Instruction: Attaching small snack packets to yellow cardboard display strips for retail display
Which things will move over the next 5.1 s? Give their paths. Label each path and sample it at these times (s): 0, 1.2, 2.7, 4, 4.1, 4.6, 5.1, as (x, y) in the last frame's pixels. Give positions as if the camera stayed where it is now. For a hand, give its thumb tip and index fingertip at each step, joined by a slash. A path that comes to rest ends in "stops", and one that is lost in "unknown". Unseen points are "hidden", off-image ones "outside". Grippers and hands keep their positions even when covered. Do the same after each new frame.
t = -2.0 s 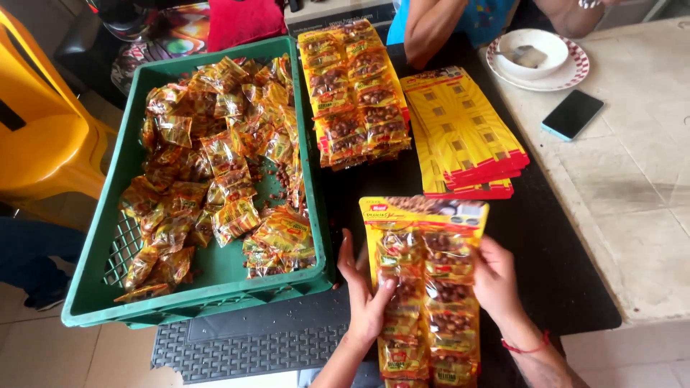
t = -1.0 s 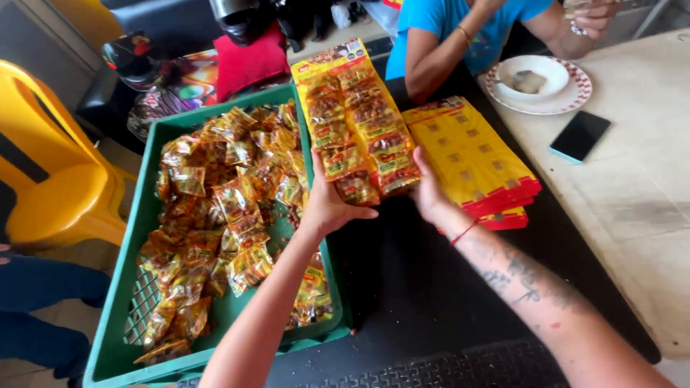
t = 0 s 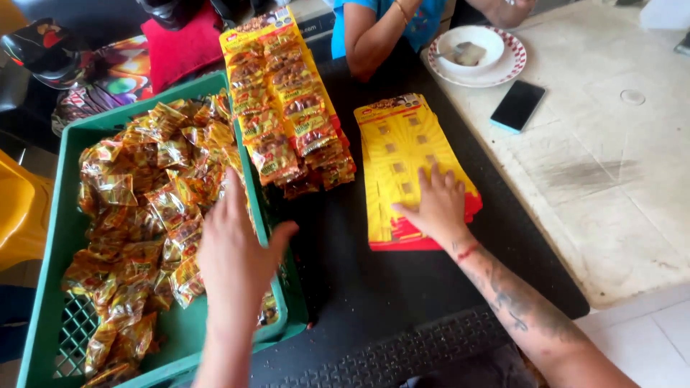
stack of empty yellow display cards: (412, 170) (410, 248) (418, 216) (398, 182) stops
single yellow display card with square holes: hidden hidden hidden (376, 279) (379, 276) (377, 260) (376, 262)
left hand: (297, 231)/(228, 170) (394, 327)/(373, 292) (430, 306)/(388, 252) (191, 278)/(189, 251) (176, 259)/(175, 255) (177, 274)/(142, 262) (197, 268)/(203, 268)
right hand: (390, 206)/(418, 168) (413, 171)/(430, 146) unknown

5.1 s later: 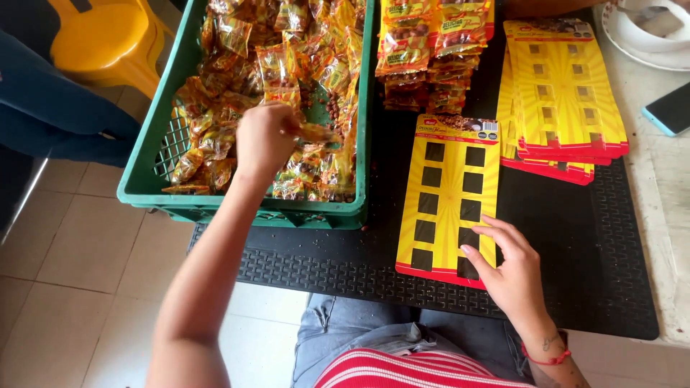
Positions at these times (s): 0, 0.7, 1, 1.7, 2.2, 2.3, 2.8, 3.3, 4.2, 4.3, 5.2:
small orange snack packet: (307, 131) (466, 228) (436, 258) (426, 267) (419, 271) stops
small orange snack packet: hidden hidden hidden hidden hidden hidden (335, 166) (358, 171) (421, 244) (419, 237) (413, 239)
left hand: (291, 131)/(297, 133) (399, 252)/(412, 249) (445, 268)/(430, 250) (415, 246)/(404, 243) (336, 181)/(342, 165) (311, 184)/(314, 167) (331, 164)/(336, 156) (338, 156)/(337, 169) (410, 223)/(412, 220) (402, 214)/(405, 213) (330, 176)/(335, 174)
right hand: (465, 247)/(473, 229) (462, 229)/(473, 221) (435, 247)/(438, 241) (437, 246)/(439, 241) (419, 278)/(452, 229) (419, 275)/(448, 227) (447, 246)/(483, 214) (383, 210)/(397, 164) (431, 228)/(429, 229) (428, 218)/(428, 217) (430, 231)/(430, 220)

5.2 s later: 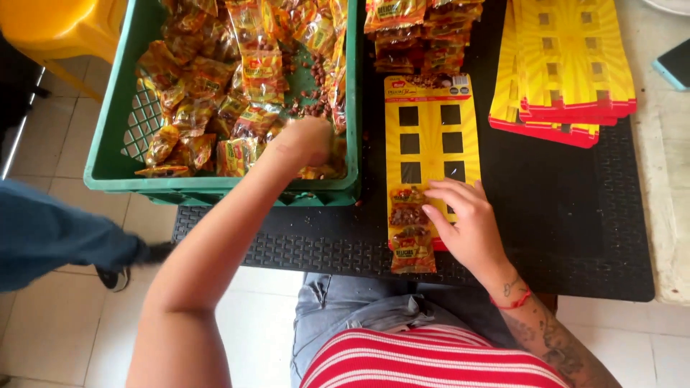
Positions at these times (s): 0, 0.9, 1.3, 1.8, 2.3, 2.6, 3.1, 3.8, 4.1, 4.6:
small orange snack packet: (319, 164) (436, 190) (461, 181) (416, 186) (407, 184) stops
small orange snack packet: hidden hidden hidden hidden hidden (333, 125) (363, 90) (433, 164) (406, 155) (406, 154)
left hand: (319, 152)/(324, 149) (412, 185)/(409, 181) (426, 211)/(415, 207) (422, 245)/(424, 240) (324, 138)/(318, 124) (344, 141)/(345, 107) (383, 87)/(367, 92) (448, 251)/(434, 202) (435, 262)/(433, 219) (315, 78)/(328, 34)
right hand: (426, 207)/(426, 195) (428, 205)/(437, 178) (466, 168)/(470, 160) (402, 163)/(403, 157) (384, 202)/(391, 164) (398, 203)/(406, 168) (412, 176)/(409, 153) (433, 142)/(430, 135) (403, 131)/(404, 124) (386, 174)/(392, 133)

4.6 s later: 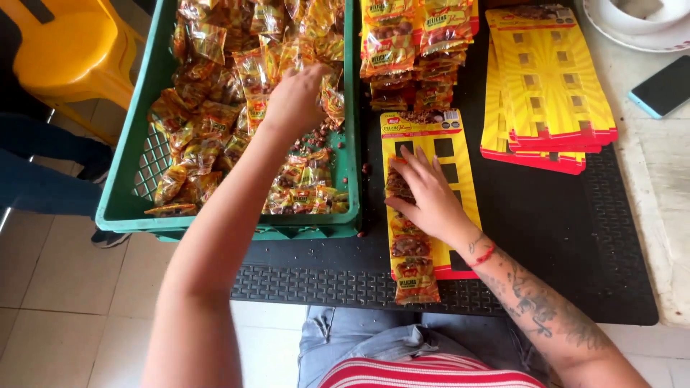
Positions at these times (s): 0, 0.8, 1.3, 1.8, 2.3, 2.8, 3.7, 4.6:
small orange snack packet: (330, 99) (406, 144) (460, 206) (431, 210) (402, 158) stops
small orange snack packet: hidden hidden hidden hidden hidden (314, 61) (437, 234) (454, 276)
left hand: (317, 114)/(328, 74) (398, 148)/(390, 153) (445, 214)/(439, 184) (425, 206)/(414, 189) (317, 218)/(314, 210) (320, 93)/(324, 66) (446, 256)/(438, 227) (307, 224)/(320, 221)
right hand: (387, 201)/(391, 162) (424, 161)/(433, 138) (481, 187)/(490, 186) (440, 189)/(441, 187) (406, 140)/(408, 129) (420, 178)/(418, 166) (451, 213)/(453, 217) (461, 270)/(460, 259)

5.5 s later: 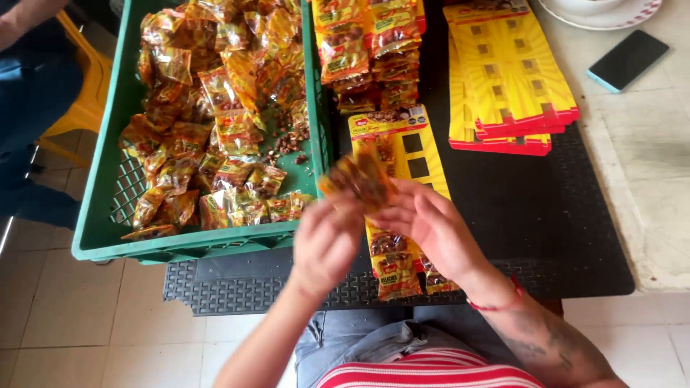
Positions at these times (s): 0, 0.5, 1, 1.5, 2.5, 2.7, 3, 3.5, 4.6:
small orange snack packet: (359, 180) (402, 206) (448, 213) (436, 234) (429, 237) stops
small orange snack packet: hidden hidden hidden hidden (273, 98) (260, 91) (283, 20) (410, 165) (422, 207)
left hand: (360, 218)/(363, 217) (400, 228)/(383, 216) (397, 235)/(402, 234) (329, 240)/(336, 240) (262, 99)/(263, 99) (258, 88)/(254, 87) (293, 40)/(297, 37) (399, 146)/(388, 119) (412, 188)/(408, 163)
right hand: (413, 203)/(388, 187) (427, 185)/(420, 192) (472, 203)/(476, 196) (420, 216)/(417, 208) (410, 250)/(420, 197) (425, 179)/(448, 133) (420, 165)/(440, 132) (419, 154)/(413, 179) (431, 186)/(431, 186)

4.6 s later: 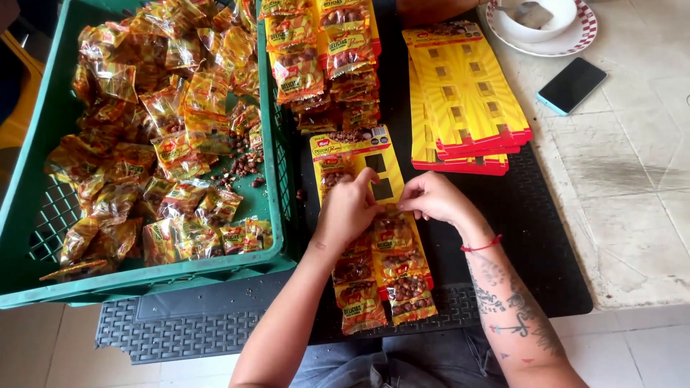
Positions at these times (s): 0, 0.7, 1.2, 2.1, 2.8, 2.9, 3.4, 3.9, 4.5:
small orange snack packet: hidden hidden hidden (373, 177) (380, 196) (381, 198) (377, 205) stops
left hand: (381, 210)/(376, 185) (186, 165)/(176, 156) (122, 139)/(107, 137) (371, 182)/(359, 182) (369, 179)/(359, 176) (365, 179)/(356, 173) (378, 273)/(364, 220) (88, 85)/(95, 108) (134, 126)/(114, 117)
right hand: (400, 207)/(400, 207) (367, 220)/(372, 214) (368, 212)/(376, 217) (373, 196)/(388, 179) (389, 173)/(391, 171) (387, 173)/(390, 172) (360, 219)/(365, 170) stops

